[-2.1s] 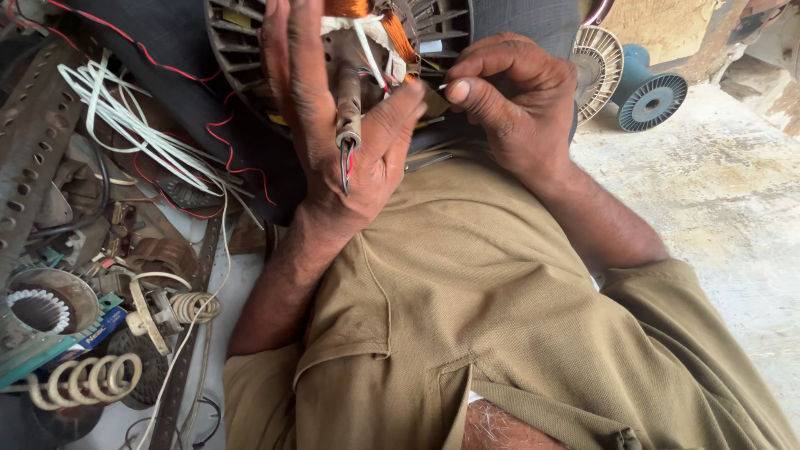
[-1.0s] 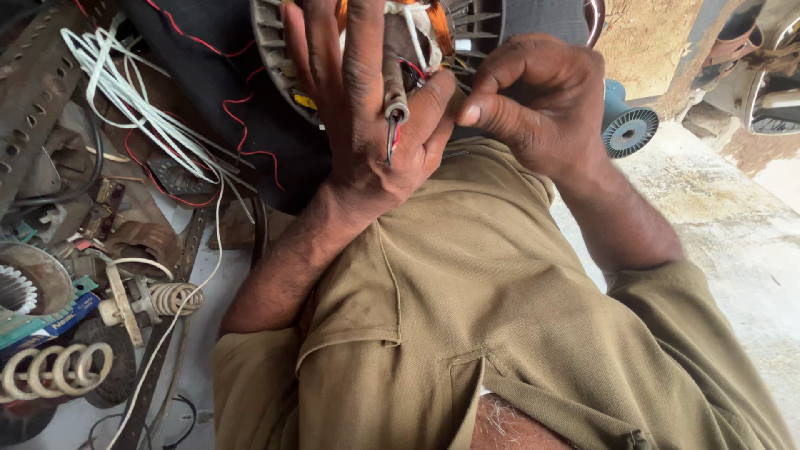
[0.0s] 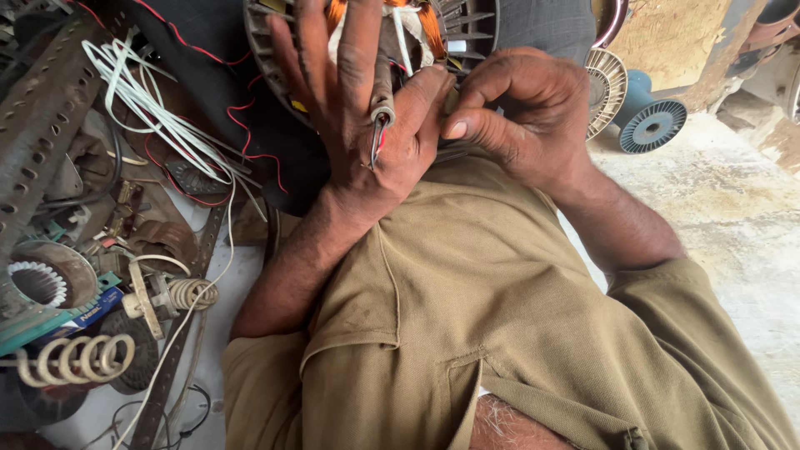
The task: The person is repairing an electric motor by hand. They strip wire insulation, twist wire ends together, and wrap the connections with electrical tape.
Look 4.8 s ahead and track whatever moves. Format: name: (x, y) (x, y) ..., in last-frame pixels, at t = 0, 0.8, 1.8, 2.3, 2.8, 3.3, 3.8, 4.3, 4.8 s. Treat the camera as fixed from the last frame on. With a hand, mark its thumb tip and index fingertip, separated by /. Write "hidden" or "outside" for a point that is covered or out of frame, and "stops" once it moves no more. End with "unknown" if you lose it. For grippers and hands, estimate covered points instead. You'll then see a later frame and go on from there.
copper-wound motor stator with shaft: (379, 31) (367, 45) (375, 55) (393, 30) (396, 27) (400, 32) (406, 11) (386, 5) outside
left hand: (434, 89)/(432, 80) (397, 94)/(396, 74) (389, 109)/(348, 73) (434, 107)/(428, 92) (415, 124)/(422, 90) (433, 102)/(425, 84) (422, 91)/(431, 82) (375, 67)/(377, 64) (421, 84)/(442, 63)
right hand: (451, 129)/(466, 116) (431, 98)/(439, 70) (436, 96)/(440, 81) (458, 121)/(467, 96) (461, 101)/(464, 99) (450, 98)/(462, 92) (445, 107)/(450, 98) (412, 90)/(403, 57) (463, 90)/(474, 84)

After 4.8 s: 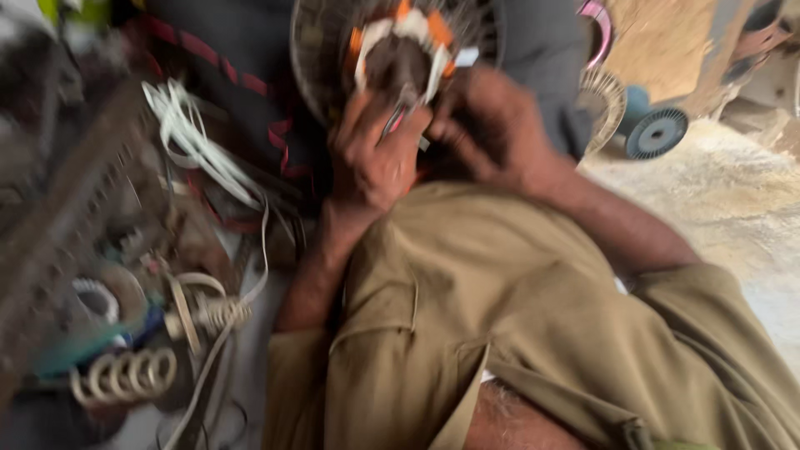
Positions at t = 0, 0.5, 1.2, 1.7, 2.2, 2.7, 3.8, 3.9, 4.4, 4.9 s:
copper-wound motor stator with shaft: (400, 60) (389, 82) (389, 82) (389, 82) (396, 80) (398, 79) (399, 82) (400, 82) (402, 81) (403, 75)
short white insulating sleeve: hidden (456, 146) (441, 153) (474, 128) (461, 136) (450, 103) (459, 119) (456, 122) (458, 121) (457, 108)
left hand: (406, 126)/(420, 109) (355, 131)/(354, 127) (396, 151)/(393, 145) (397, 167)/(399, 142) (437, 145)/(431, 132) (438, 129)/(437, 114) (442, 136)/(433, 124) (442, 137)/(434, 123) (422, 128)/(428, 112) (425, 110)/(429, 84)
right hand: (436, 128)/(445, 123) (502, 94)/(516, 91) (439, 155)/(440, 135) (455, 136)/(459, 110) (452, 149)/(456, 142) (457, 126)/(455, 111) (476, 116)/(476, 104) (475, 119)/(476, 109) (473, 118)/(479, 110) (467, 114)/(477, 107)

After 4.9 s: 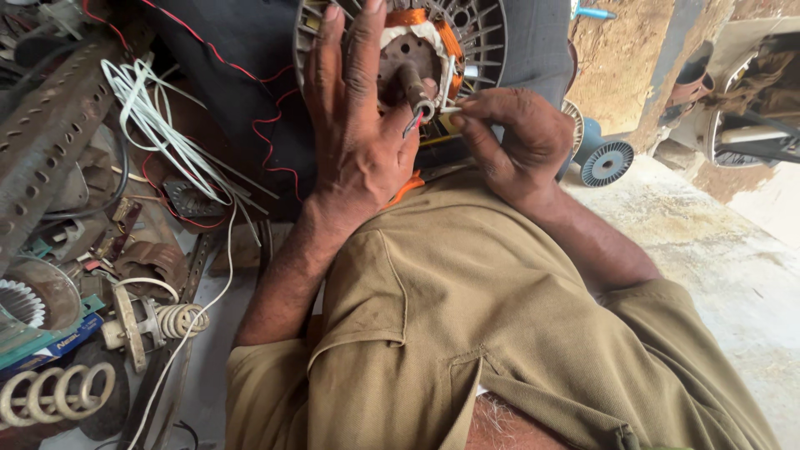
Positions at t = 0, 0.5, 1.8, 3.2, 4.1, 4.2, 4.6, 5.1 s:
left hand: (419, 108)/(426, 81) (427, 103)/(419, 91) (415, 112)/(414, 43) (432, 119)/(443, 89) (433, 113)/(430, 95) (428, 113)/(425, 96) (441, 112)/(448, 99) (435, 110)/(447, 97)
right hand: (461, 117)/(473, 111) (446, 125)/(453, 120) (441, 118)/(448, 108) (485, 125)/(495, 112) (464, 115)/(469, 94) (468, 98)/(473, 94) (479, 94)/(487, 92) (475, 110)/(508, 72)

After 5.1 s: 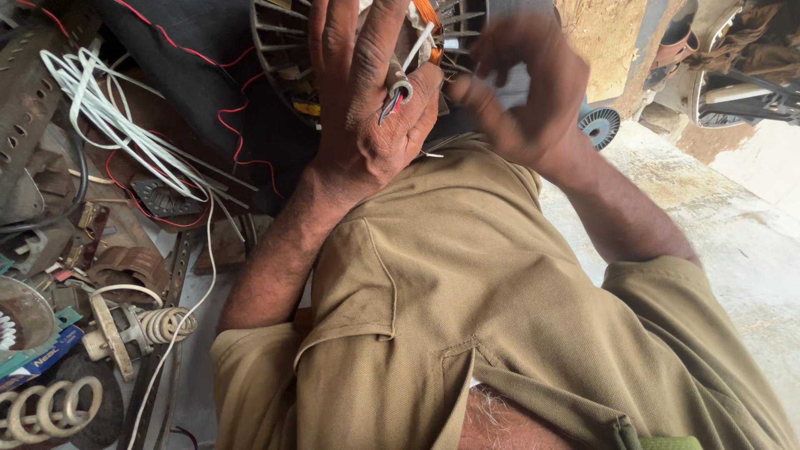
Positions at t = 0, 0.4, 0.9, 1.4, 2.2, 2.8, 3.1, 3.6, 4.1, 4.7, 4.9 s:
copper-wound motor stator with shaft: (385, 37) (381, 37) (384, 39) (387, 39) (385, 41) (387, 47) (383, 44) (378, 54) (368, 56) (354, 60) (344, 59)
orange-handled scissors: (402, 166) (402, 166) (402, 166) (402, 166) (402, 166) (402, 166) (402, 166) (402, 166) (402, 166) (402, 166) (425, 145)
left hand: (412, 84)/(425, 70) (412, 78)/(428, 64) (409, 81)/(421, 66) (406, 78)/(418, 68) (414, 83)/(420, 46) (414, 101)/(416, 65) (408, 100)/(415, 72) (417, 92)/(417, 86) (407, 99)/(420, 82) (410, 102)/(422, 92) (394, 123)/(390, 121)
right hand: (455, 82)/(489, 38) (446, 77)/(451, 72) (445, 85)/(452, 69) (445, 74)/(453, 93) (442, 82)/(454, 87) (442, 82)/(457, 72) (443, 92)/(444, 79) (430, 86)/(447, 95) (438, 113)/(436, 90) (456, 155)/(455, 122) (435, 150)/(433, 116)

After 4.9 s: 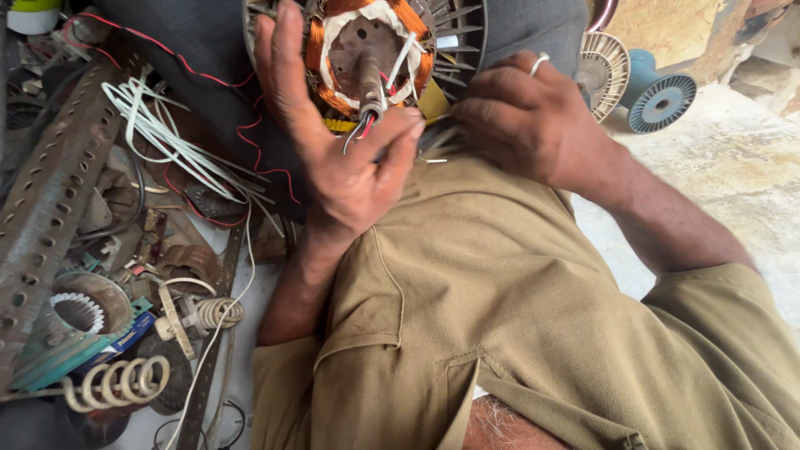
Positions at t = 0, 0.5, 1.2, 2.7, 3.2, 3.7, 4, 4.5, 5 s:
copper-wound motor stator with shaft: (369, 53) (363, 56) (359, 53) (370, 59) (358, 43) (343, 40) (338, 36) stops
orange-handled scissors: (435, 140) (582, 161) (518, 135) (462, 128) (421, 85) (410, 121) stops
left hand: (412, 116)/(406, 115) (388, 110)/(378, 104) (378, 115)/(363, 107) (351, 129)/(338, 125) unknown
right hand: (462, 138)/(456, 104) (685, 84)/(657, 90) (530, 189)/(479, 102) (509, 153)/(461, 138) (446, 151)/(446, 138) (402, 120)/(380, 81) (405, 114)/(389, 73) (400, 77)/(406, 55) (394, 76)/(411, 53)

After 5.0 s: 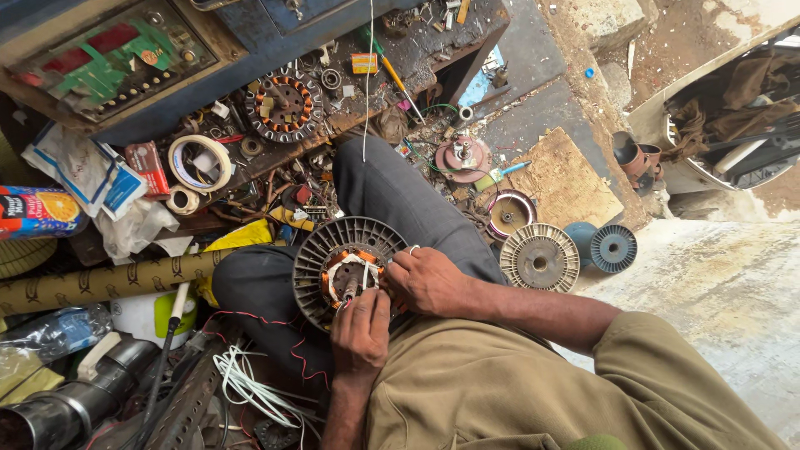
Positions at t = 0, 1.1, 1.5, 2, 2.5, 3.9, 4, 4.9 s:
left hand: (377, 307)/(378, 290) (370, 306)/(378, 292) (376, 296)/(372, 283) (376, 302)/(375, 291) (378, 302)/(368, 295) (377, 298)/(374, 292) (373, 298)/(370, 293) (369, 320)/(363, 311)
right hand: (392, 291)/(396, 275) (410, 287)/(393, 264) (401, 293)/(389, 283) (396, 292)/(387, 282) (405, 295)/(391, 284) (386, 292)/(386, 278) (385, 291)/(385, 278) (408, 284)/(399, 268)

